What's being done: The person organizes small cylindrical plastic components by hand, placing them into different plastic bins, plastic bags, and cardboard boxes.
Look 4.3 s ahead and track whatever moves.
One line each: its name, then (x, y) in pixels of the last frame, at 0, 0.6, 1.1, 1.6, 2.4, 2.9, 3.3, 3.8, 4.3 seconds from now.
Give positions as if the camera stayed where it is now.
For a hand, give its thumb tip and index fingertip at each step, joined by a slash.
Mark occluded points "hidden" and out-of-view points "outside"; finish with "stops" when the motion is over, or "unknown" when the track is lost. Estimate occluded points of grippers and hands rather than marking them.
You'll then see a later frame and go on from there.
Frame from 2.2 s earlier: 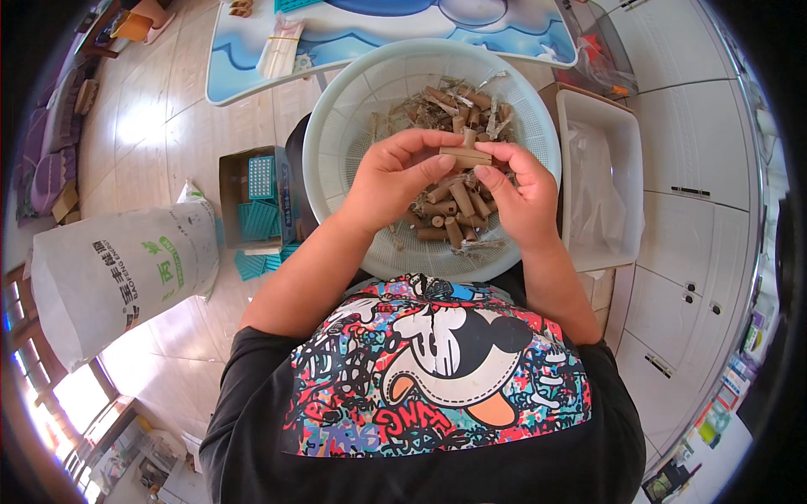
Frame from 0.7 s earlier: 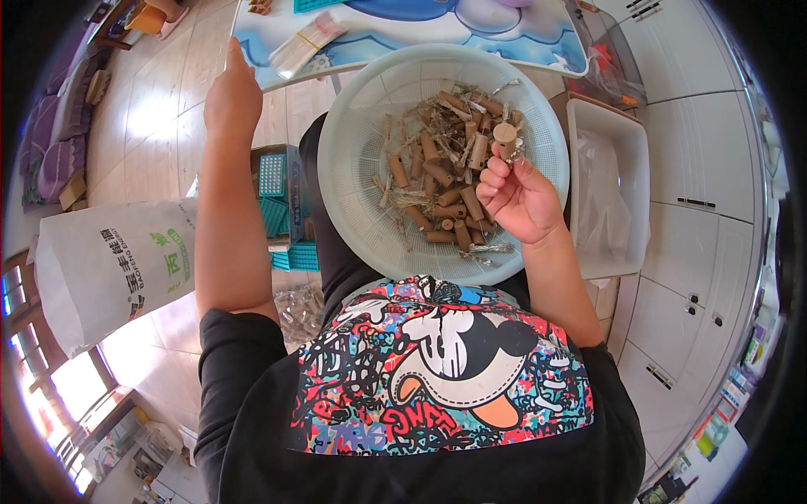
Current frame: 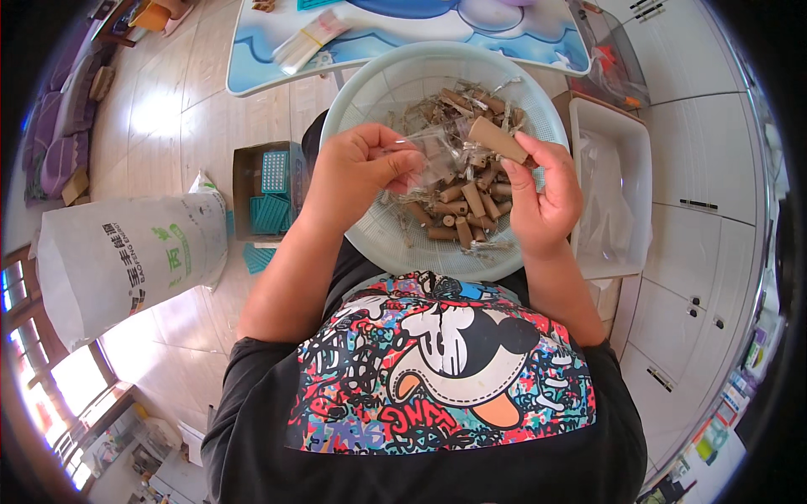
brown cylindrical tube: (498, 140) (461, 173) (436, 202) (440, 194) (447, 196) (445, 198) (448, 195) (443, 192) (450, 195)
small clear plastic bag: (426, 154) (435, 181) (442, 194) (449, 180) (453, 181) (448, 191) (450, 190) (451, 181) (452, 189)
left hand: (413, 152)/(408, 150) (449, 186)/(450, 166) (451, 175)/(459, 164) (454, 174)/(456, 154) (442, 162)/(449, 164) (449, 162)/(453, 156) (451, 167)/(458, 158) (439, 164)/(448, 158) (438, 163)/(444, 156)
right hand: (507, 158)/(523, 136) (481, 179)/(481, 163) (471, 179)/(467, 167) (486, 169)/(490, 154) (470, 170)/(473, 160) (468, 182)/(471, 171) (464, 160)/(470, 147) (555, 126)/(541, 122) (486, 165)/(483, 164)

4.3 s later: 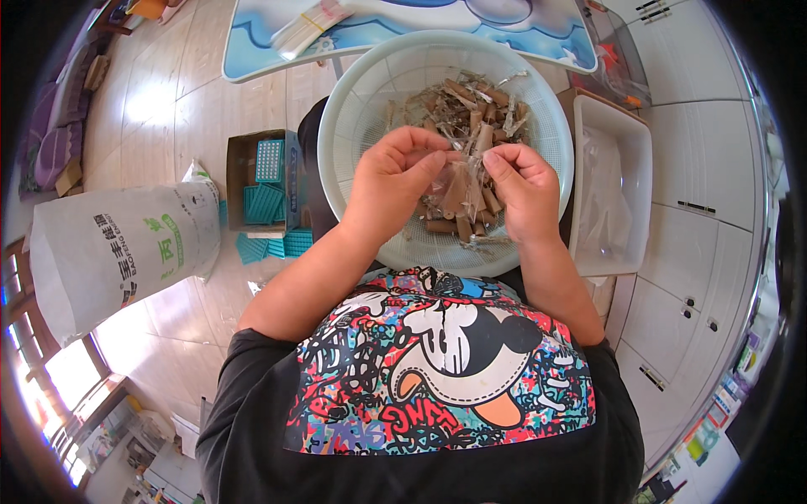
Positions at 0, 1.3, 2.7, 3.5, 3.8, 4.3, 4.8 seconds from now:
brown cylindrical tube: (455, 189) (628, 210) (589, 221) stops
small clear plastic bag: (458, 183) (629, 211) (589, 221) stops
brown cylindrical tube: hidden hidden (454, 188) (470, 180) (490, 162) (477, 170) (504, 135)
thin clear packet of small parts: hidden hidden (477, 157) (459, 196) (479, 180) (467, 186) (488, 151)
left hand: (442, 155)/(447, 147) (491, 232)/(500, 229) (479, 199)/(480, 170) (466, 170)/(460, 143) (297, 36)/(264, 34) (250, 71)/(247, 63) (358, 122)/(361, 126)
right hand: (490, 159)/(487, 157) (641, 206)/(639, 206) (510, 156)/(501, 158) (478, 190)/(474, 170) (508, 170)/(507, 151) (495, 174)/(493, 155) (520, 151)/(522, 129)

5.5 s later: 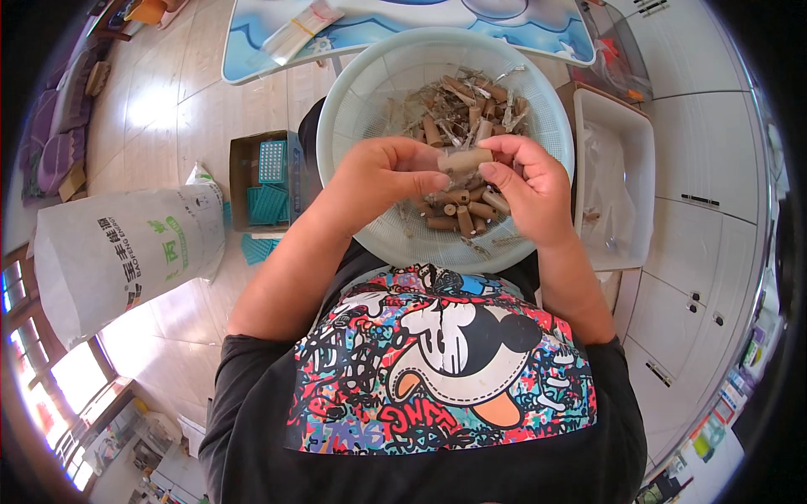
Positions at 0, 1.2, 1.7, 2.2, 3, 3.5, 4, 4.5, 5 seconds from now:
brown cylindrical tube: (465, 160) (452, 182) (457, 198) (458, 192) (456, 186) (450, 188) (457, 186) (611, 231) (610, 222)
small clear plastic bag: (441, 174) (454, 181) (465, 186) (462, 186) (457, 180) (456, 183) (461, 180) (611, 234) (610, 225)
left hand: (441, 180)/(441, 157) (455, 155)/(462, 143) (457, 170)/(468, 166) (457, 170)/(466, 160) (443, 161)/(452, 153) (429, 167)/(440, 168) (442, 159)/(441, 138) (263, 53)/(252, 59) (301, 54)/(276, 40)
right hand: (486, 164)/(488, 144) (472, 155)/(476, 139) (516, 115)/(508, 120) (483, 138)/(485, 136) (483, 160)/(479, 159) (499, 156)/(489, 157) (497, 163)/(493, 160) (630, 217)/(631, 216) (495, 133)/(506, 124)

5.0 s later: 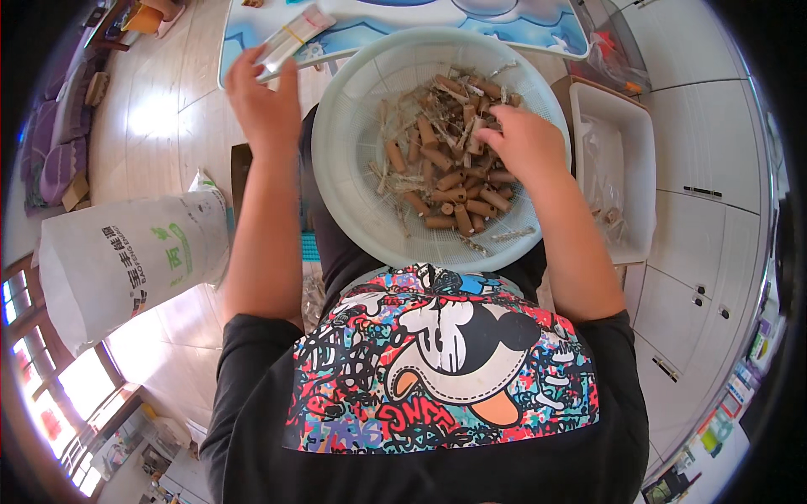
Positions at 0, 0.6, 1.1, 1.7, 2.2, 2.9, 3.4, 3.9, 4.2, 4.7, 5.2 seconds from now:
brown cylindrical tube: hidden (448, 183) (446, 192) (444, 160) (446, 155) (460, 153) (480, 129) (461, 142) (458, 163) (427, 194) (430, 194)
small clear plastic bag: hidden hidden hidden hidden hidden (279, 46) (371, 124) (412, 161) (432, 172) (433, 188) (439, 183)
thin clear packet of small parts: hidden hidden (490, 142) (488, 132) (468, 169) (453, 171) (465, 148) hidden hidden hidden hidden
left hand: (291, 63)/(266, 51) (462, 139)/(467, 144) (463, 156)/(473, 160) (448, 162)/(449, 150) (447, 156)/(452, 150) (263, 58)/(249, 66) (337, 117)/(339, 119) (412, 159)/(409, 152) (433, 181)/(431, 167) (440, 175)/(444, 165) (431, 154)/(443, 149)
right hand: (487, 130)/(497, 121) (472, 174)/(477, 157) (506, 133)/(503, 130) (504, 139)/(501, 141) (475, 167)/(476, 161) (476, 160)/(473, 143) (489, 146)/(492, 122) (479, 153)/(481, 132) (479, 165)/(473, 146) (459, 179)/(454, 161) (460, 175)/(451, 161)

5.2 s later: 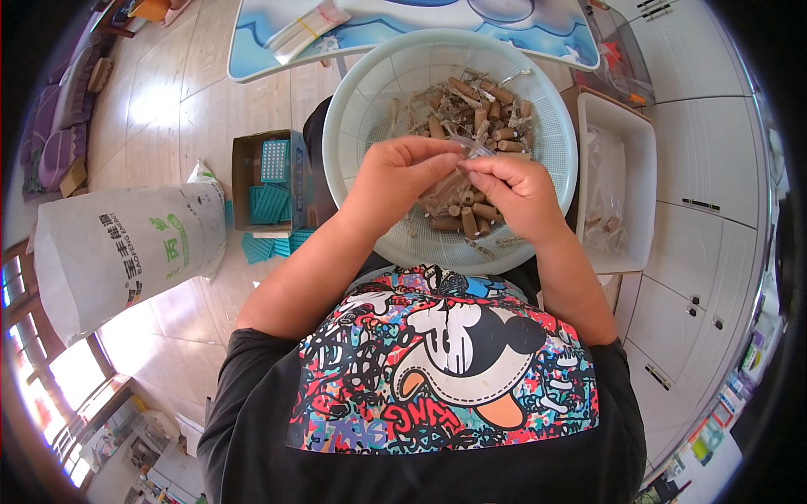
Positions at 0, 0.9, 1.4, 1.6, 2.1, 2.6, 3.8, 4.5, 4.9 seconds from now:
brown cylindrical tube: (441, 195) (460, 182) (458, 197) (459, 202) (460, 197) (445, 187) (506, 161) hidden hidden
small clear plastic bag: (451, 184) (463, 171) (459, 191) (469, 190) (461, 190) (451, 181) (511, 161) hidden hidden
left hand: (445, 155)/(456, 150) (451, 152)/(460, 154) (458, 165)/(465, 160) (460, 173)/(468, 167) (461, 176)/(468, 165) (439, 155)/(446, 148) (448, 142)/(446, 123) (427, 169)/(422, 162) (451, 167)/(449, 161)
right hand: (473, 177)/(464, 163) (480, 144)/(480, 149) (463, 155)/(465, 141) (504, 119)/(500, 122) (470, 144)/(477, 147) (495, 148)/(487, 148) (551, 153)/(548, 151) (588, 173)/(587, 163) (486, 163)/(486, 154)

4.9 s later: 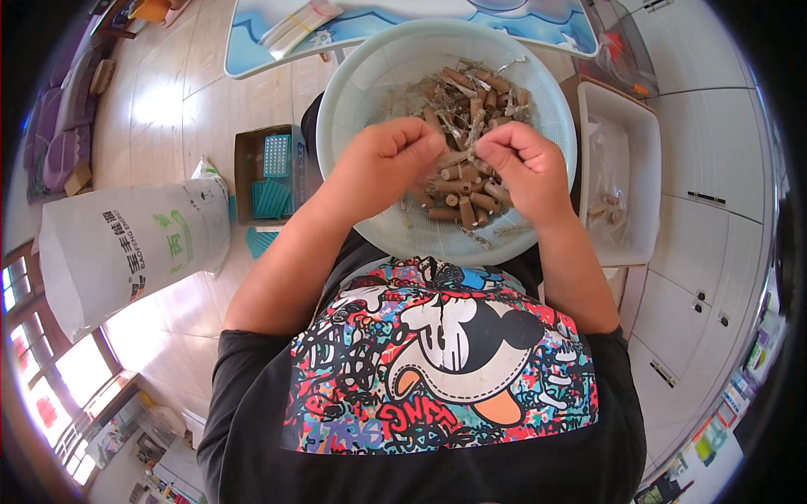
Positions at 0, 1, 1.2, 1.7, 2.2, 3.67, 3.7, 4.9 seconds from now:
brown cylindrical tube: hidden (450, 184) (447, 174) (450, 188) hidden (491, 102) (491, 101) (456, 156)
small clear plastic bag: hidden hidden hidden hidden hidden (396, 101) (403, 100) (438, 165)
thin clear packet of small parts: (456, 156) (475, 142) (473, 142) (487, 130) (454, 136) hidden hidden hidden
left hand: (443, 156)/(442, 150) (452, 131)/(458, 136) (457, 134)/(456, 136) (465, 157)/(470, 148) (456, 143)/(448, 143) (343, 98)/(339, 98) (357, 105)/(352, 105) (445, 168)/(451, 156)
right hand: (480, 151)/(480, 142) (495, 148)/(494, 148) (493, 142)/(485, 151) (516, 132)/(507, 135) (464, 167)/(461, 150) (506, 121)/(511, 100) (507, 120)/(513, 98) (471, 160)/(466, 142)

